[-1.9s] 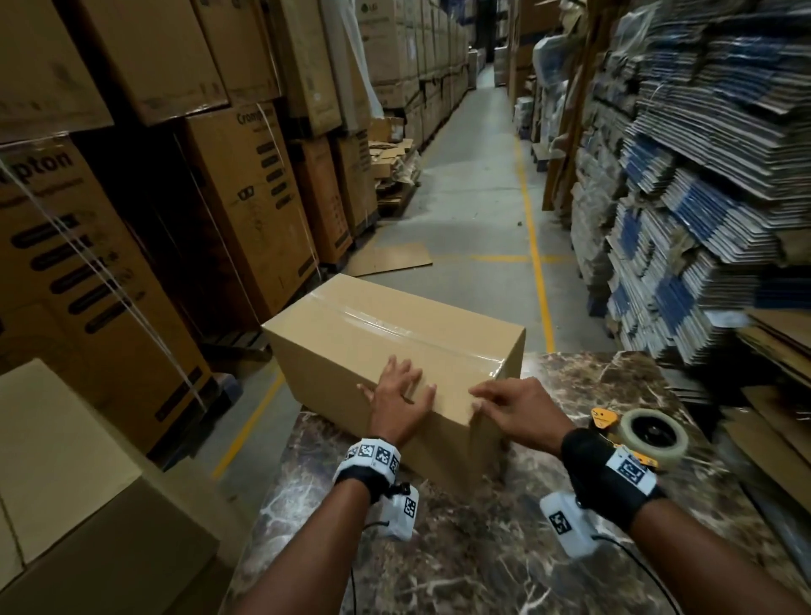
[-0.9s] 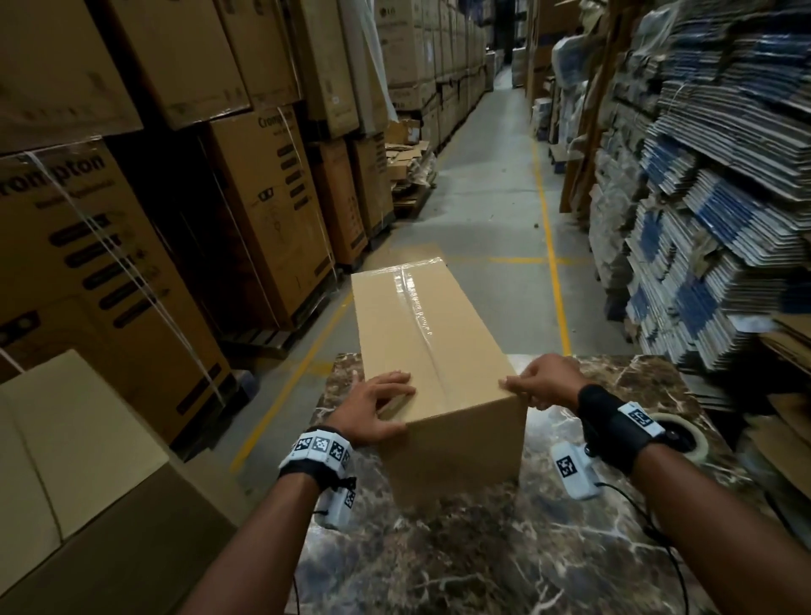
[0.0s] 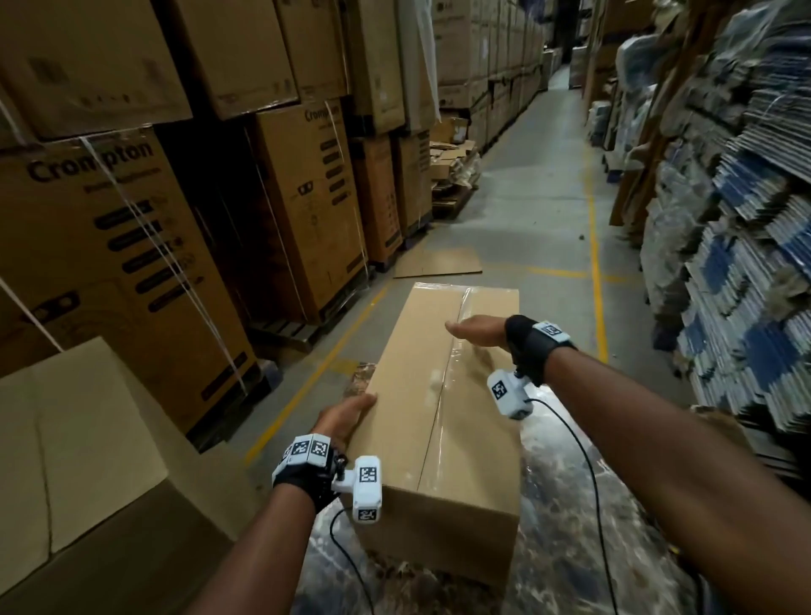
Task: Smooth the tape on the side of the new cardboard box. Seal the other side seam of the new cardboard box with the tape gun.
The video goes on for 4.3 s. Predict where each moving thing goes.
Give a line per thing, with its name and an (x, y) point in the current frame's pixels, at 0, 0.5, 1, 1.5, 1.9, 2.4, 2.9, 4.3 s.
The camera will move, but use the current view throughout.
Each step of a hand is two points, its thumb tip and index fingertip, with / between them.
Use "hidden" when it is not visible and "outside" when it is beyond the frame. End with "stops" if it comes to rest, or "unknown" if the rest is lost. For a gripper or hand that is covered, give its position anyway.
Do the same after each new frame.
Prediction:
long taped cardboard box: (444, 412) (441, 407) (442, 415) (443, 422) (456, 435) (474, 445) (489, 445) (499, 456)
orange and black tape gun: (740, 544) (740, 544) (740, 544) (740, 544) (740, 544) (740, 544) (740, 544) (761, 582)
left hand: (380, 400)/(377, 418) (379, 398)/(384, 416) (381, 399)/(380, 415) (386, 401)/(372, 414) (386, 418)/(378, 415) (412, 472)/(384, 427) (413, 505)/(383, 436) (395, 509)/(379, 439)
right hand: (445, 324)/(462, 333) (438, 329)/(455, 336) (432, 382)/(450, 379) (428, 465)/(432, 440) (438, 514)/(446, 485) (446, 526)/(448, 450) (492, 553)/(495, 476) (709, 541)/(682, 567)

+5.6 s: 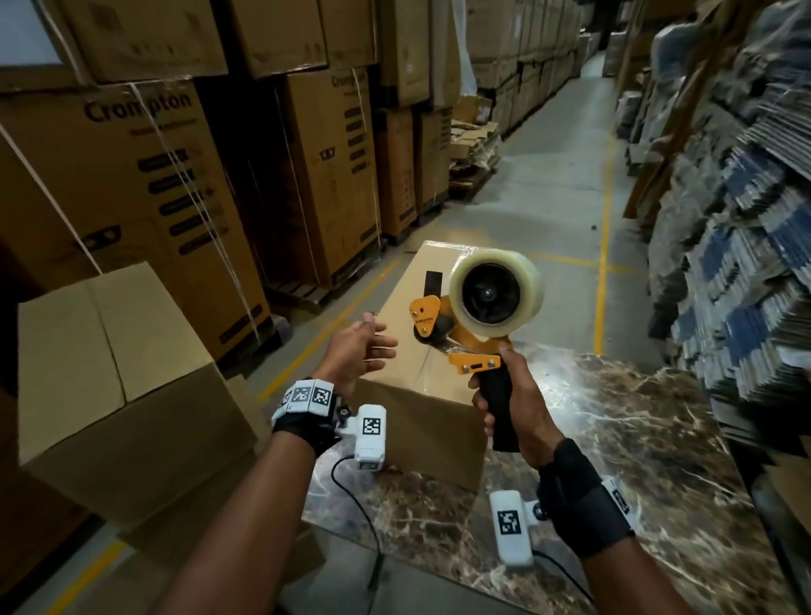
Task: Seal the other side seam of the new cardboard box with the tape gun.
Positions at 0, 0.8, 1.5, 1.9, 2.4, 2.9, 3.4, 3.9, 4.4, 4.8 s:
long taped cardboard box: (424, 361) (424, 361) (424, 361) (424, 361) (424, 361) (424, 343) (420, 345) (422, 350) (438, 344) (447, 343)
orange and black tape gun: (482, 330) (492, 310) (479, 318) (462, 331) (426, 353) (417, 356) (414, 358) (412, 358) (427, 363) (511, 380)
left hand: (369, 313)/(385, 328) (417, 322)/(423, 312) (407, 329)/(403, 318) (366, 329)/(359, 311) (339, 350)/(339, 332) (339, 358)/(346, 337) (346, 360)/(349, 347) (356, 359)/(348, 384) stops
right hand: (504, 344)/(474, 388) (511, 326)/(473, 369) (502, 332)/(471, 376) (490, 339)/(471, 375) (470, 360)/(482, 399) (458, 362)/(475, 401) (458, 360)/(473, 402) (458, 362)/(474, 406) (462, 362)/(487, 405) (550, 383)/(565, 421)

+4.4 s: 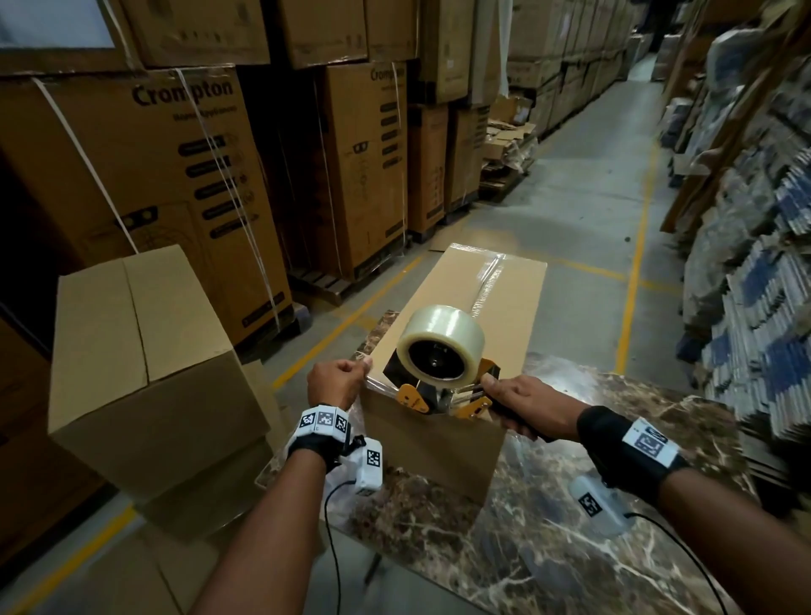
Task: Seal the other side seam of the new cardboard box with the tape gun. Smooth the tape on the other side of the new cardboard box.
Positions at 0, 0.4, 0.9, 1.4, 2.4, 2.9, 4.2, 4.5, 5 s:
long taped cardboard box: (456, 355) (469, 356) (484, 367) (527, 374) (583, 366) (585, 362) (559, 360) (544, 359) (532, 353)
orange and black tape gun: (444, 374) (520, 397) (520, 400) (593, 441) (637, 469) (637, 475) (645, 485) stops
left hand: (367, 356)/(363, 379) (371, 359)/(363, 378) (417, 377)/(382, 393) (438, 397)/(389, 380) (462, 399)/(396, 400) (465, 403)/(401, 402) (458, 393)/(405, 393) (454, 396)/(402, 393) (437, 393)/(401, 373)
right hand: (480, 375)/(501, 421) (570, 405)/(582, 446) (571, 412)/(583, 452) (652, 461)/(653, 510) (654, 476)/(626, 507) (656, 494)/(650, 510) (538, 411)/(539, 432) (514, 413)/(536, 423) (495, 408)/(529, 393)

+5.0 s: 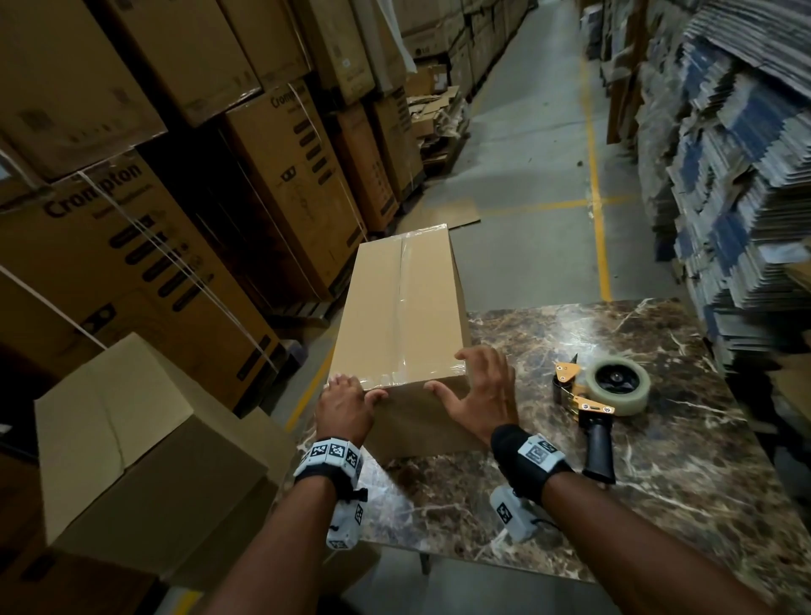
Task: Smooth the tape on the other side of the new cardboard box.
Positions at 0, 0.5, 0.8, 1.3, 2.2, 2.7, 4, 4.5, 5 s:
left hand: (382, 389)/(349, 381) (367, 394)/(352, 385) (366, 392)/(353, 386) (366, 395)/(353, 389) (382, 396)/(379, 380) (395, 386)/(394, 386) (333, 390)/(335, 399) (338, 391)/(342, 397) (336, 386)/(335, 394)
right hand: (431, 385)/(459, 360) (418, 388)/(438, 379) (467, 376)/(473, 352) (474, 384)/(460, 353) (453, 374)/(451, 369) (452, 374)/(449, 367) (452, 374)/(453, 370) (453, 376)/(453, 368) (397, 388)/(394, 375)

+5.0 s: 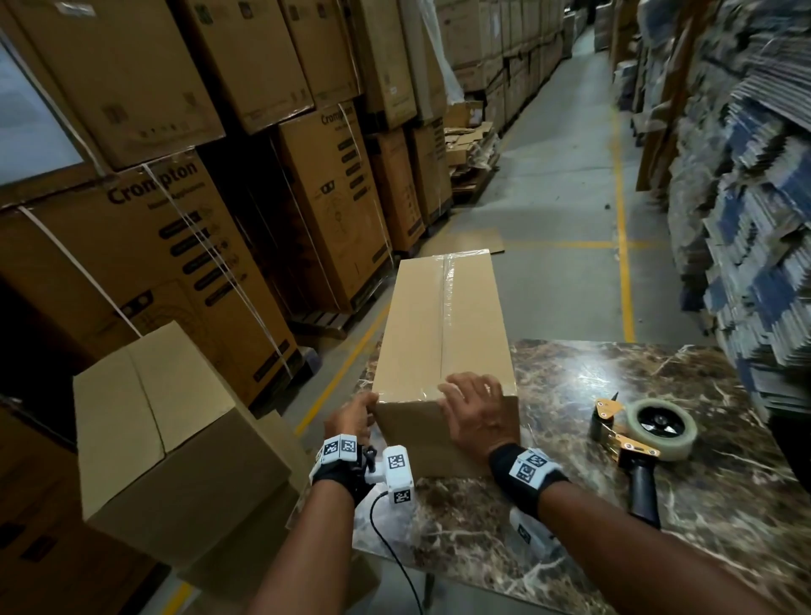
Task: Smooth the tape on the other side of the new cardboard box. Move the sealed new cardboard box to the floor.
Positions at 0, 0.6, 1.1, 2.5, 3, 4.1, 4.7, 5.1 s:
long taped cardboard box: (446, 353) (445, 352) (445, 356) (445, 369) (447, 360) (426, 406) (386, 480) outside
left hand: (381, 395)/(377, 403) (379, 397)/(378, 403) (376, 391)/(377, 400) (363, 345)/(358, 362) (387, 314)/(383, 325) (369, 362)/(375, 372) (287, 453)/(300, 464) outside
right hand: (445, 404)/(443, 390) (402, 407)/(409, 402) (489, 397)/(495, 393) (512, 348)/(525, 360) (483, 298)/(495, 323) (452, 364)/(459, 387) (420, 431)/(418, 437) (393, 551)/(377, 529)

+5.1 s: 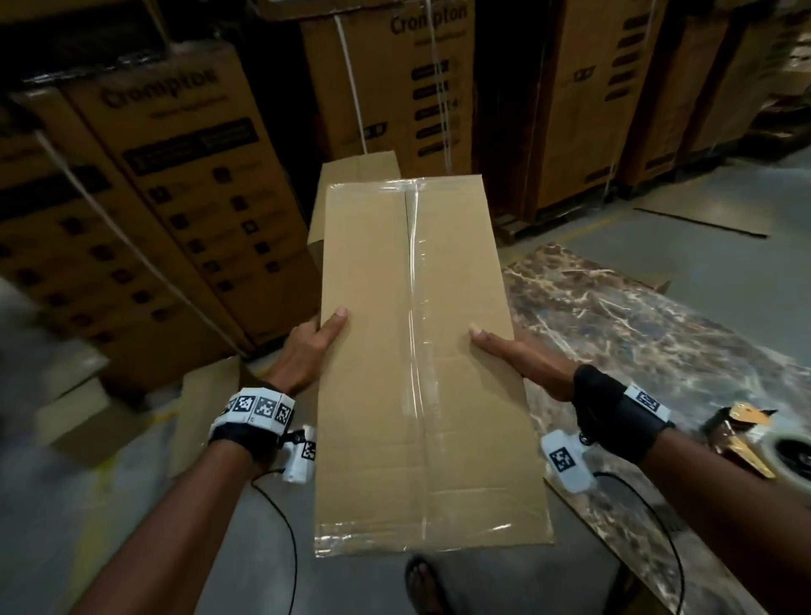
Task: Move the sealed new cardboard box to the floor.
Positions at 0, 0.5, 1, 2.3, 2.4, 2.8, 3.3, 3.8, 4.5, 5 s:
long taped cardboard box: (421, 361) (269, 393) (184, 401) (166, 379) (175, 375) (199, 382) (201, 385) (195, 388) stops
left hand: (345, 307)/(349, 326) (162, 369)/(175, 359) (94, 394)/(109, 396) (118, 370)/(120, 375) (128, 370)/(130, 375) (154, 376)/(155, 380) (151, 386)/(154, 389) (169, 373)/(173, 377) (280, 396)/(281, 399) (309, 429)/(312, 436)
right hand: (473, 331)/(468, 325) (296, 383)/(316, 339) (174, 377)/(198, 356) (161, 364)/(168, 354) (167, 361)/(173, 351) (186, 369)/(210, 360) (191, 371)/(202, 376) (232, 388)/(235, 391) (334, 398)/(336, 405) (360, 414)/(381, 415)

